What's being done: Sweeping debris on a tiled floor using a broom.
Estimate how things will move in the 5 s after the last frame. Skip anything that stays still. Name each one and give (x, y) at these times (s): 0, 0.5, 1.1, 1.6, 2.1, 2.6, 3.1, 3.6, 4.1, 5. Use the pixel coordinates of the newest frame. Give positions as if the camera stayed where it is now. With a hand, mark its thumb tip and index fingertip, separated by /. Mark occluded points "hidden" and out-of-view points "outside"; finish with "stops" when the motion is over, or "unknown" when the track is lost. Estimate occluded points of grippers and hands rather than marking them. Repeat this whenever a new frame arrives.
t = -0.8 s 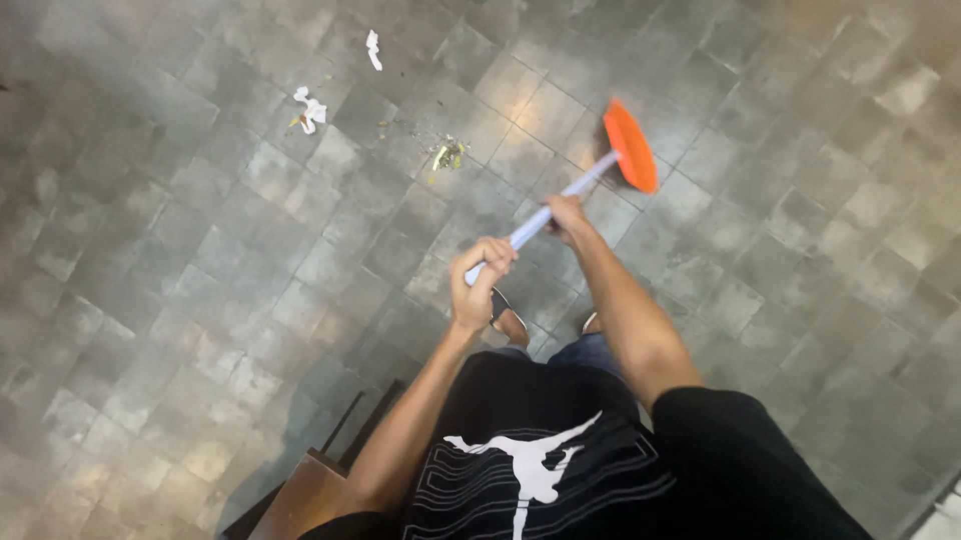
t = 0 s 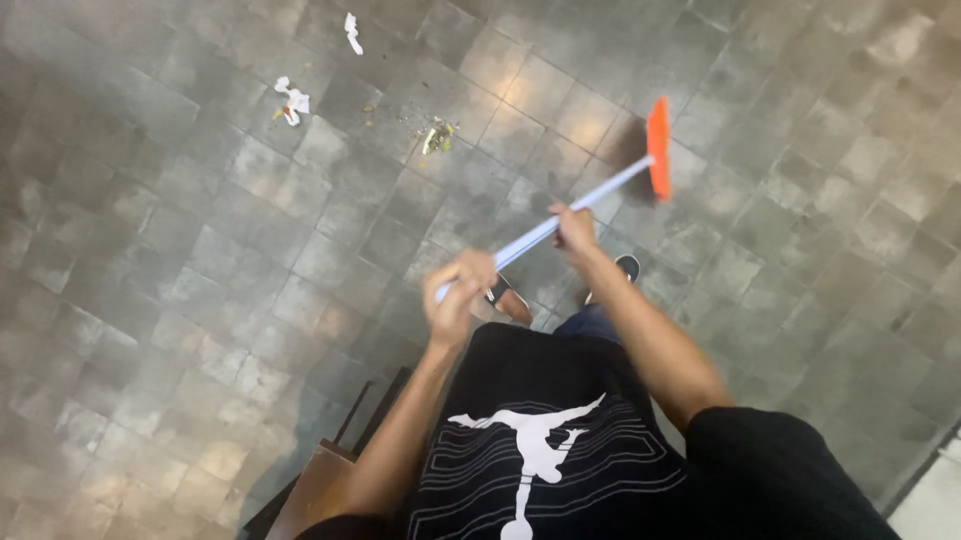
orange broom with pale blue handle: (578, 206) (511, 206) (678, 275) (620, 310) (601, 325) (475, 265) (350, 275) (433, 275) (378, 223) (186, 57)
left hand: (473, 284)/(471, 295) (461, 279)/(447, 292) (589, 339)/(578, 344) (610, 386)/(589, 394) (609, 517)/(572, 501) (397, 358)/(394, 365) (199, 475)/(220, 467) (301, 322)/(314, 326) (233, 246)/(241, 260) outside
right hand: (552, 206)/(554, 217) (476, 208)/(484, 217) (617, 259)/(619, 265) (565, 283)/(569, 293) (559, 282)/(559, 288) (467, 248)/(475, 251) (373, 253)/(376, 262) (450, 253)/(453, 259) (398, 215)/(400, 220) (243, 113)/(255, 116)

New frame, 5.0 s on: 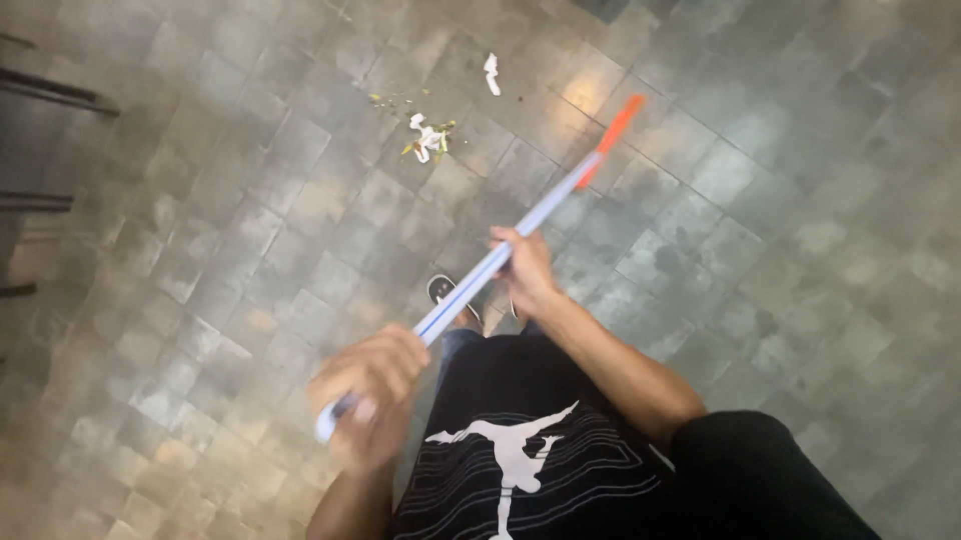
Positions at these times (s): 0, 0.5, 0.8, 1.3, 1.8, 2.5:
orange broom with pale blue handle: (529, 225) (565, 196) (435, 152) (448, 194) (442, 209) (529, 323)
left hand: (374, 409)/(382, 412) (475, 241)/(474, 248) (402, 272)/(398, 273) (277, 310)/(285, 312) (308, 234)/(304, 244) (378, 299)/(393, 307)
right hand: (498, 230)/(506, 231) (538, 195)/(543, 202) (431, 157)/(433, 165) (458, 191)/(461, 201) (437, 199)/(442, 210) (518, 288)/(516, 297)

